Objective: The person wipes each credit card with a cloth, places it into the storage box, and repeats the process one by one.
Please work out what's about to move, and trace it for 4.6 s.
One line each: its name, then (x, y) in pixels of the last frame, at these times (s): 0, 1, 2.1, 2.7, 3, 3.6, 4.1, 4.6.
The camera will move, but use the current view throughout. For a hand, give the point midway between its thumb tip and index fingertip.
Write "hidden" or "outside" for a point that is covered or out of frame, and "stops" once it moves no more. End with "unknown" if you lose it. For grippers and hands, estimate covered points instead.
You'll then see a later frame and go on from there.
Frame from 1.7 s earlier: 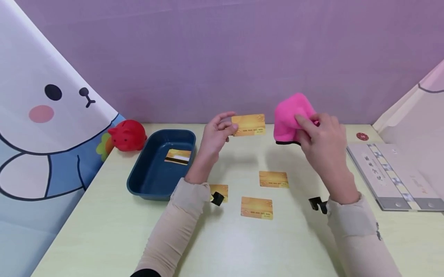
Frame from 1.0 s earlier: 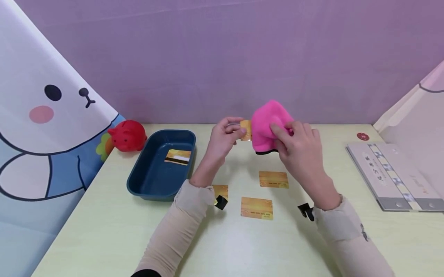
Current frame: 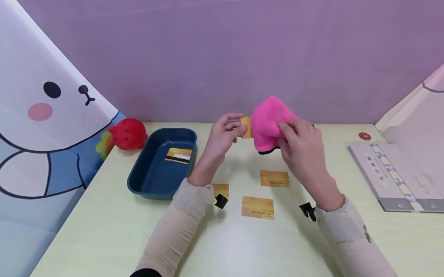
pink cloth: (273, 125) (279, 123) (301, 114) (300, 114) (298, 113) (275, 122) (276, 123) (285, 121)
gold credit card: (248, 127) (253, 126) (247, 116) (245, 112) (250, 116) (251, 125) (251, 125) (256, 124)
left hand: (244, 121) (243, 119) (237, 115) (236, 117) (236, 114) (247, 121) (248, 122) (244, 119)
right hand: (278, 130) (283, 128) (308, 116) (308, 116) (305, 117) (279, 127) (279, 128) (291, 124)

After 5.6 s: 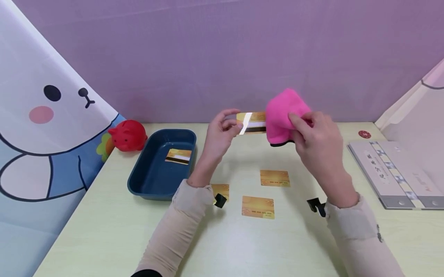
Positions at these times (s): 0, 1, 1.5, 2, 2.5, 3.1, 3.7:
pink cloth: (287, 117) (275, 125) (277, 123) (281, 123) (292, 119) stops
gold credit card: (253, 123) (252, 127) (253, 127) (256, 126) (251, 123) (224, 116) (169, 135)
left hand: (240, 118) (250, 123) (248, 123) (245, 120) (236, 117) (208, 108) (161, 127)
right hand: (291, 122) (279, 128) (281, 128) (286, 126) (299, 123) (302, 120) (302, 120)

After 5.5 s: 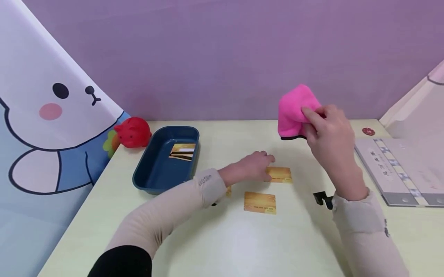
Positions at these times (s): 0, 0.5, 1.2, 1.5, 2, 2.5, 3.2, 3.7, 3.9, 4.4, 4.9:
pink cloth: (298, 112) (303, 109) (309, 107) (313, 106) (309, 108) (275, 122) (274, 121) (283, 121) (298, 119) (289, 117) (275, 124)
gold credit card: (278, 175) (277, 172) (272, 159) (259, 132) (255, 123) (252, 126) (252, 125) (255, 121) (252, 117) (256, 122) (253, 126)
left hand: (271, 170) (268, 173) (267, 161) (251, 129) (245, 118) (249, 120) (249, 119) (244, 116) (239, 113) (244, 117) (252, 121)
right hand: (306, 114) (311, 111) (317, 110) (321, 107) (317, 111) (284, 123) (276, 127) (288, 123) (303, 120) (294, 120) (277, 127)

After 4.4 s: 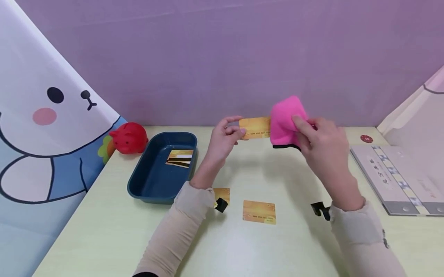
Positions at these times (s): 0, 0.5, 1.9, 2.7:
pink cloth: (289, 122) (275, 129) (301, 121) (300, 117)
gold credit card: (255, 128) (252, 131) (252, 119) (252, 123)
left hand: (243, 123) (251, 127) (245, 125) (242, 120)
right hand: (294, 125) (277, 133) (310, 121) (308, 119)

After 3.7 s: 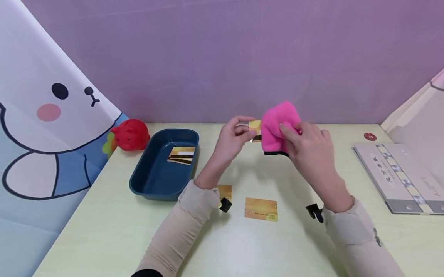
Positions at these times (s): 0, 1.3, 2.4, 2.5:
pink cloth: (280, 129) (278, 129) (287, 128) (295, 125)
right hand: (283, 132) (280, 134) (294, 130) (301, 126)

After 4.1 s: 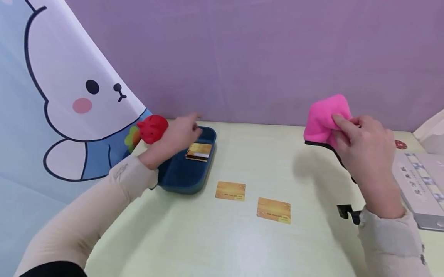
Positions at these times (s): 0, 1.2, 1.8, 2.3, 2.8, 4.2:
pink cloth: hidden (324, 127) (330, 125) (316, 127) (294, 135) (296, 134)
gold credit card: (230, 191) (238, 188) (267, 123) (274, 129) (271, 133) (273, 133)

